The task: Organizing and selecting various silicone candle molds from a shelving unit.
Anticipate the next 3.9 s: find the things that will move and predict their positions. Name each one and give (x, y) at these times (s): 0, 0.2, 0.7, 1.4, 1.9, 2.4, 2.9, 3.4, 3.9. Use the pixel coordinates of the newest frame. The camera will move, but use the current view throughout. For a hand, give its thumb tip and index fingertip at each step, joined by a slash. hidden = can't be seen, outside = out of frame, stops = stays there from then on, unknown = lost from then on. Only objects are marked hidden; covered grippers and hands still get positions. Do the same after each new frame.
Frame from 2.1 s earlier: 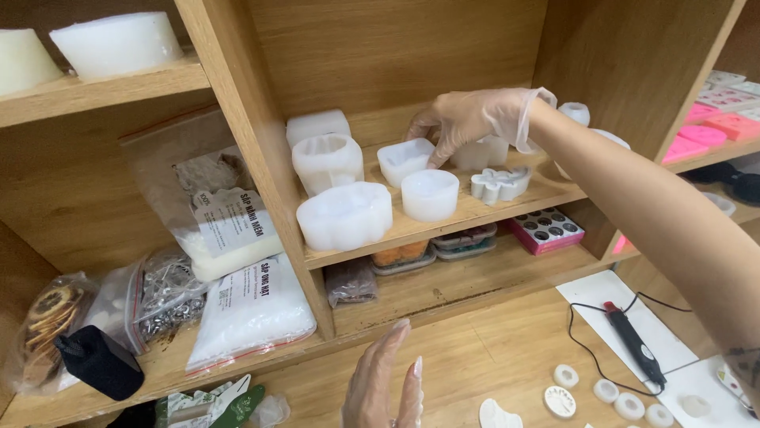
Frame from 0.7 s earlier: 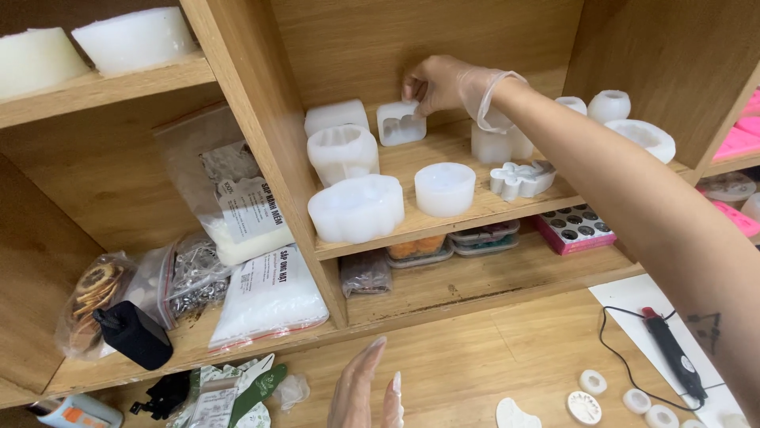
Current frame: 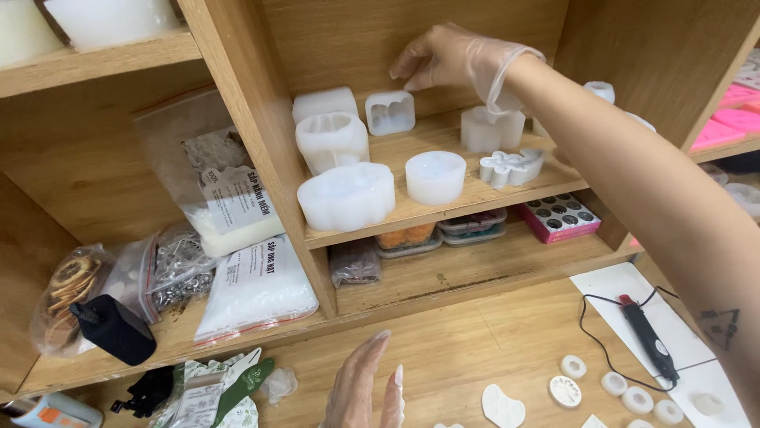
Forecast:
rectangular white silicone bear mold: (389, 113) (389, 113) (389, 113) (389, 113) (403, 108) (391, 108) (391, 108) (406, 115) (383, 36)
scalloped white silicone figure mold: (492, 128) (492, 128) (483, 126) (480, 92) (495, 104) (456, 93) (468, 91) (467, 95) (396, 106)
left hand: (395, 382)/(383, 341) (398, 382)/(387, 340) (400, 386)/(394, 345) (389, 142)/(400, 98) (381, 86)/(377, 80) (371, 71)/(363, 80) (367, 70)/(364, 77) (381, 100)/(387, 80) (345, 54)/(353, 32)
right hand: (415, 87)/(399, 75) (457, 87)/(439, 76) (516, 150)/(489, 98) (506, 102)/(469, 67) (509, 99)/(470, 84) (469, 96)/(457, 65) (482, 89)/(466, 67) (477, 87)/(464, 66) (411, 96)/(406, 76)

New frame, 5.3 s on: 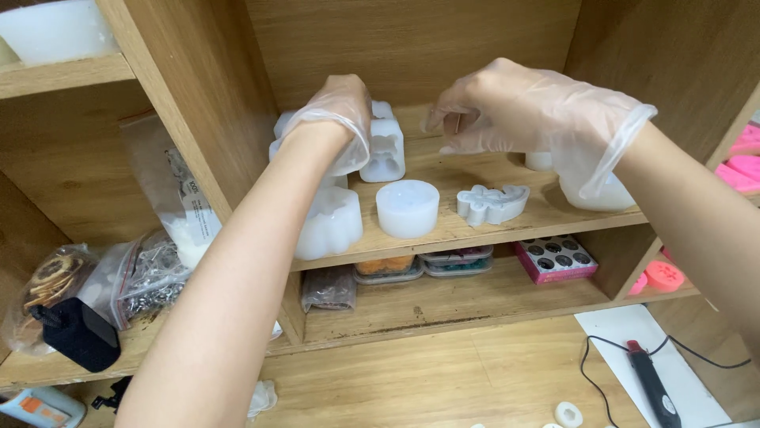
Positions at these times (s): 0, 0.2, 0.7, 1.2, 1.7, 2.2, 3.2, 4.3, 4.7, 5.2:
cylindrical white silicone mold: (407, 208) (407, 208) (407, 208) (421, 200) (430, 404) outside outside hidden hidden hidden
peanut-shaped white silicone bear mold: hidden hidden hidden hidden outside outside outside outside (470, 305) (462, 164)
left hand: (350, 147)/(354, 123) (349, 137)/(352, 124) (350, 124)/(354, 111) (375, 131)/(383, 73) outside/(399, 359) outside outside outside/(438, 401) (470, 333)/(485, 353) (447, 300)/(468, 313)
right hand: (453, 150)/(437, 122) (462, 167)/(442, 142) (456, 200)/(448, 157) (436, 234)/(431, 168) outside/(457, 373) outside outside outside/(480, 377) (524, 325)/(466, 259) (518, 170)/(459, 117)

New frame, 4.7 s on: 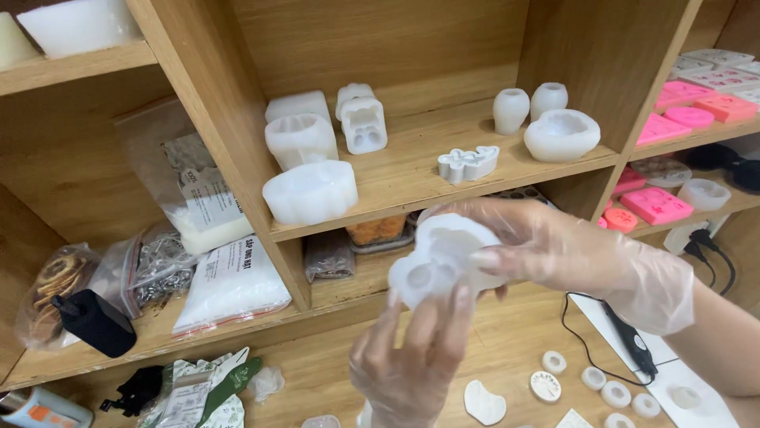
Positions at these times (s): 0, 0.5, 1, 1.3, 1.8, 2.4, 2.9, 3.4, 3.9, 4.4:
rectangular white silicone bear mold: (363, 126) (363, 126) (363, 126) (363, 126) (363, 126) (354, 140) (359, 137) (358, 134) (357, 137) (352, 141)
peanut-shaped white silicone bear mold: (445, 262) (428, 151) (402, 113) stops
left hand: (450, 289)/(459, 292) (428, 263)/(443, 263) (415, 312)/(410, 292) (416, 318)/(411, 295) (412, 329)/(404, 304) (403, 352)/(392, 329) (402, 358)/(390, 334) (401, 361)/(385, 336) (400, 368)/(384, 341) (404, 368)/(389, 342)
right hand: (481, 259)/(438, 224) (470, 150)/(422, 114) (407, 115)/(398, 85) (401, 115)/(393, 90) (392, 91)/(387, 77) (370, 124)/(359, 111) (377, 114)/(368, 104) (377, 112)/(373, 104) (383, 128)/(369, 98) (373, 127)/(372, 116)

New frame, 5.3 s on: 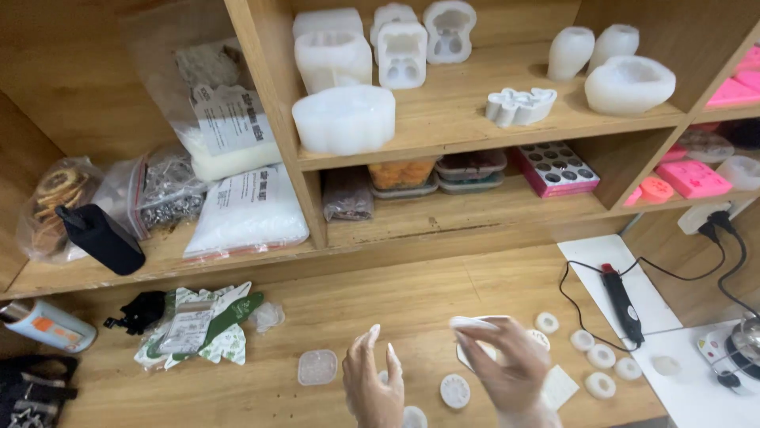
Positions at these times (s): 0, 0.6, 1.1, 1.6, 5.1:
cylindrical white silicone mold: (413, 418) (413, 418) (415, 392) (434, 397) (403, 50)
left hand: (391, 354)/(377, 330) (411, 411)/(376, 390) (386, 387)/(374, 376) (426, 416)/(418, 413) unknown
right hand: (455, 340)/(461, 330) (432, 406)/(438, 382) (424, 407)/(431, 389) (436, 413)/(440, 401) (427, 67)/(430, 40)

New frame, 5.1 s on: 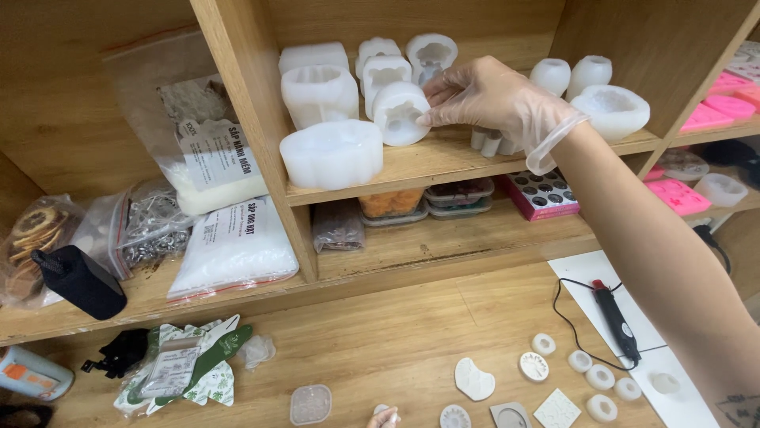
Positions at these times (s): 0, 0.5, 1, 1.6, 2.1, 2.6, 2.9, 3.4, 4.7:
small oblong white silicone mold: hidden hidden (386, 424) (390, 422) (434, 407) (462, 374) (470, 286) (415, 148) (404, 147)
right hand: (426, 127)/(428, 96) (433, 127)/(431, 93) (471, 139)/(484, 95) outside (444, 411)/(439, 381) (467, 398)/(453, 352) (489, 308)/(475, 256) (426, 173)/(433, 125) (421, 184)/(430, 133)

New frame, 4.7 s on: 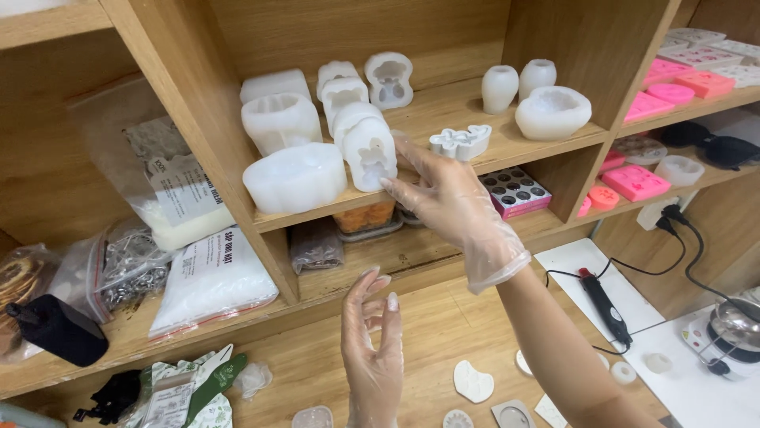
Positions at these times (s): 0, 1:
left hand: (397, 305)/(376, 273) (462, 298)/(448, 269)
right hand: (389, 188)/(393, 141) (447, 161)/(473, 123)

